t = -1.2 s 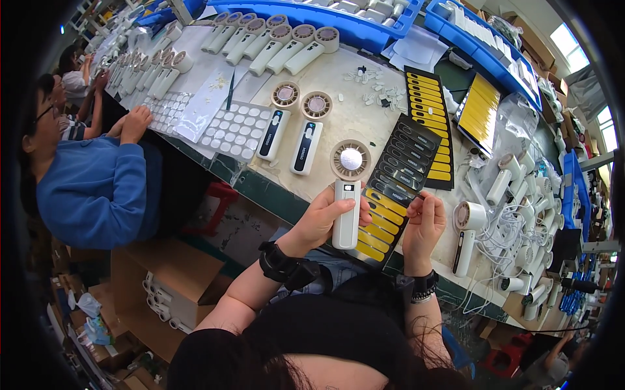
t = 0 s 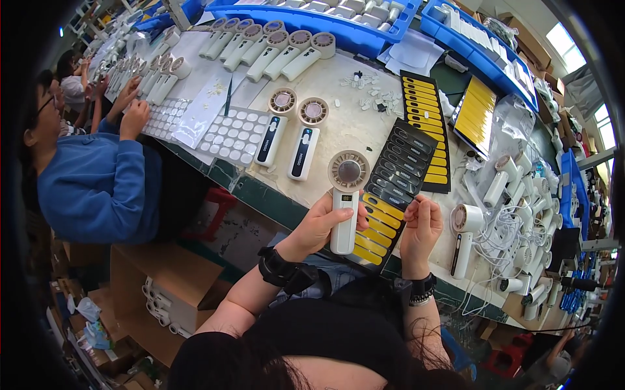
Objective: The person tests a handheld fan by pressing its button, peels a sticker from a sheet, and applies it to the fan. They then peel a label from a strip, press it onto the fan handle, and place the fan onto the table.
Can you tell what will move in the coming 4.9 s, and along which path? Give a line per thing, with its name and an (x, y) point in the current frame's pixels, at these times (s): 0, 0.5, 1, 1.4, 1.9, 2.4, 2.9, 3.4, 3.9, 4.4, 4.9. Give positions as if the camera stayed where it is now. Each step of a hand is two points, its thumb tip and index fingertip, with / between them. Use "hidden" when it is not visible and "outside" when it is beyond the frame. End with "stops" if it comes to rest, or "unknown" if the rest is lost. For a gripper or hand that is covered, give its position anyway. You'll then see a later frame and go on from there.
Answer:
black oblong label: (404, 192) (403, 192) (402, 189) (405, 189) (404, 188) (407, 189) (405, 190) (405, 189) (405, 192) (382, 209) (353, 211)
right hand: (426, 203)/(418, 197) (425, 203)/(418, 196) (426, 203)/(417, 196) (431, 202)/(422, 196) (432, 202)/(423, 195) (432, 203)/(424, 197) (429, 203)/(422, 198) (430, 204)/(422, 195) (427, 213)/(422, 204) (390, 241)/(395, 238) (356, 246)/(362, 240)

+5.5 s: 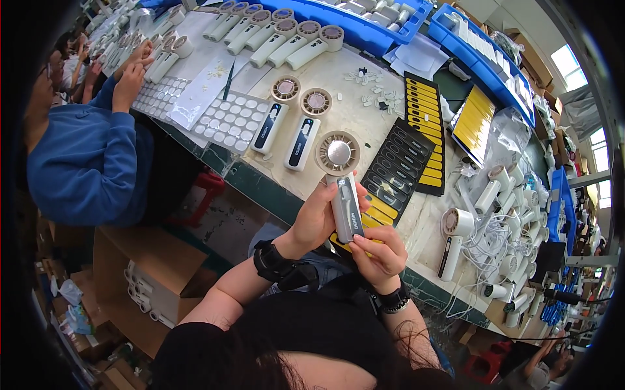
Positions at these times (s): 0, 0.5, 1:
white handheld fan: (341, 185) (319, 171) (314, 172)
left hand: (330, 178)/(354, 170) (327, 172)/(334, 160) (334, 182)/(334, 164)

